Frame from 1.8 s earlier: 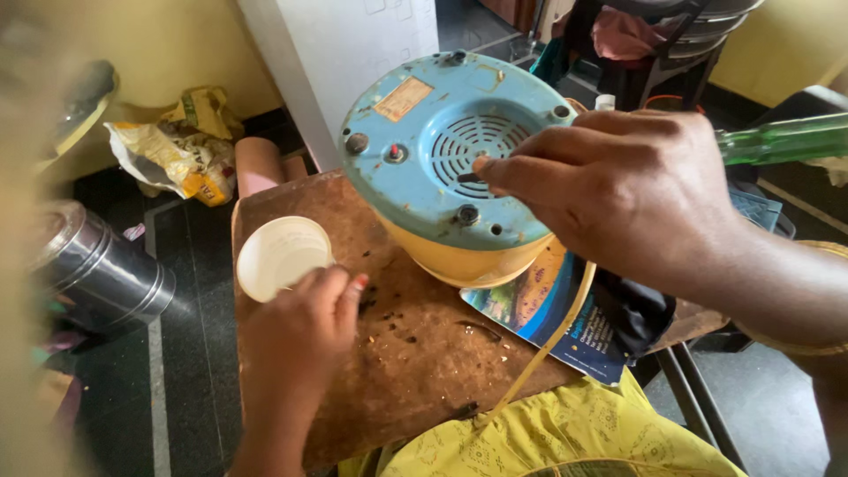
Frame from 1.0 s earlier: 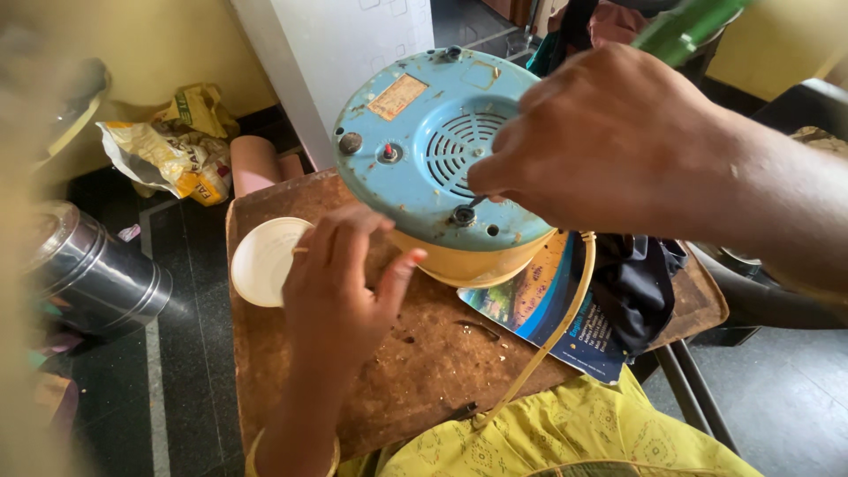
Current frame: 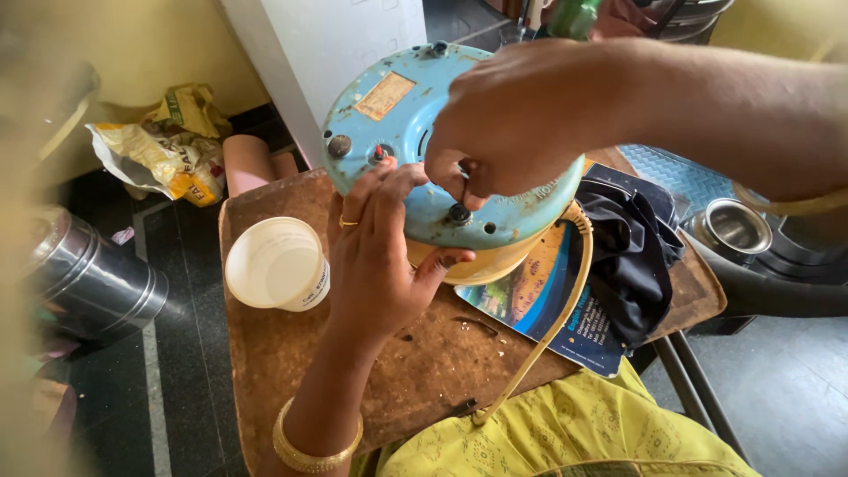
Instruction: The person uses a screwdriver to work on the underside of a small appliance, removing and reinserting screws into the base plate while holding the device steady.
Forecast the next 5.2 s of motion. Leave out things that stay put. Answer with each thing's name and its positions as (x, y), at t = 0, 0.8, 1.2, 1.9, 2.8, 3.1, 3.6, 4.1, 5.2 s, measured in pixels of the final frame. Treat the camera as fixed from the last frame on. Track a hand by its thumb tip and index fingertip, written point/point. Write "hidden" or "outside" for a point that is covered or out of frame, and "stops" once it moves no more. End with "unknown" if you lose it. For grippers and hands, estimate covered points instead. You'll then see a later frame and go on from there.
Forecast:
green-handled screwdriver: (570, 29) (650, 185) (695, 160) (678, 239) (664, 169) (694, 195) (670, 213) (697, 120) (466, 19)
left hand: (479, 253)/(416, 170) (481, 249)/(424, 172) (482, 249)/(423, 176) (481, 247)/(420, 172) (482, 248)/(426, 193) stops
right hand: (481, 204)/(471, 197) (481, 195)/(478, 182) (500, 196)/(502, 192) (505, 236)/(506, 211) (506, 214)/(482, 202) (512, 209)/(490, 189) (490, 212)/(506, 211) (507, 168)/(486, 172) (493, 178)/(516, 182)

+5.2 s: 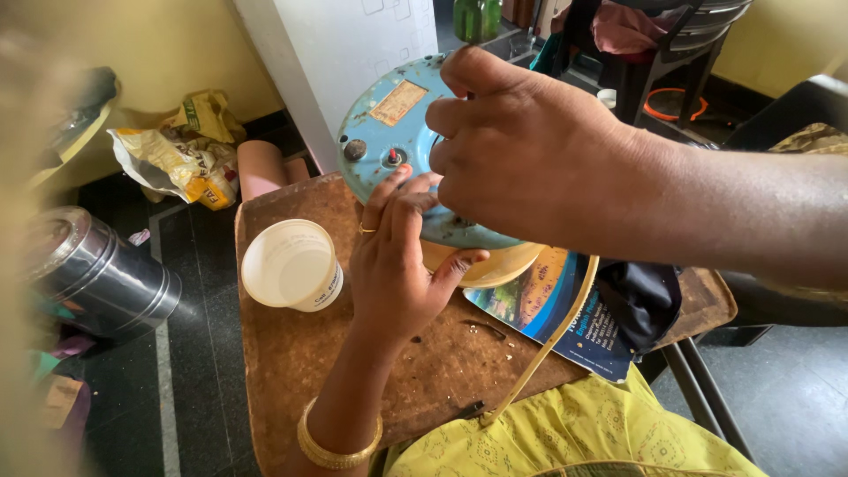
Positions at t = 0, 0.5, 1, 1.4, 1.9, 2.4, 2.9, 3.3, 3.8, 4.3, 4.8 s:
green-handled screwdriver: (476, 32) (507, 51) (470, 50) (468, 20) (655, 161) (654, 126) (671, 111) (691, 116) (670, 167) (727, 144) (708, 173)
right hand: (501, 183)/(522, 188) (505, 172)/(495, 175) (504, 197)/(516, 199) (483, 187)/(505, 198) (495, 215)/(498, 204) (501, 204)/(451, 201) (498, 180)/(511, 184) (525, 212)/(518, 208) (508, 233)/(483, 216) (533, 202)/(531, 199) (525, 220)/(518, 208)

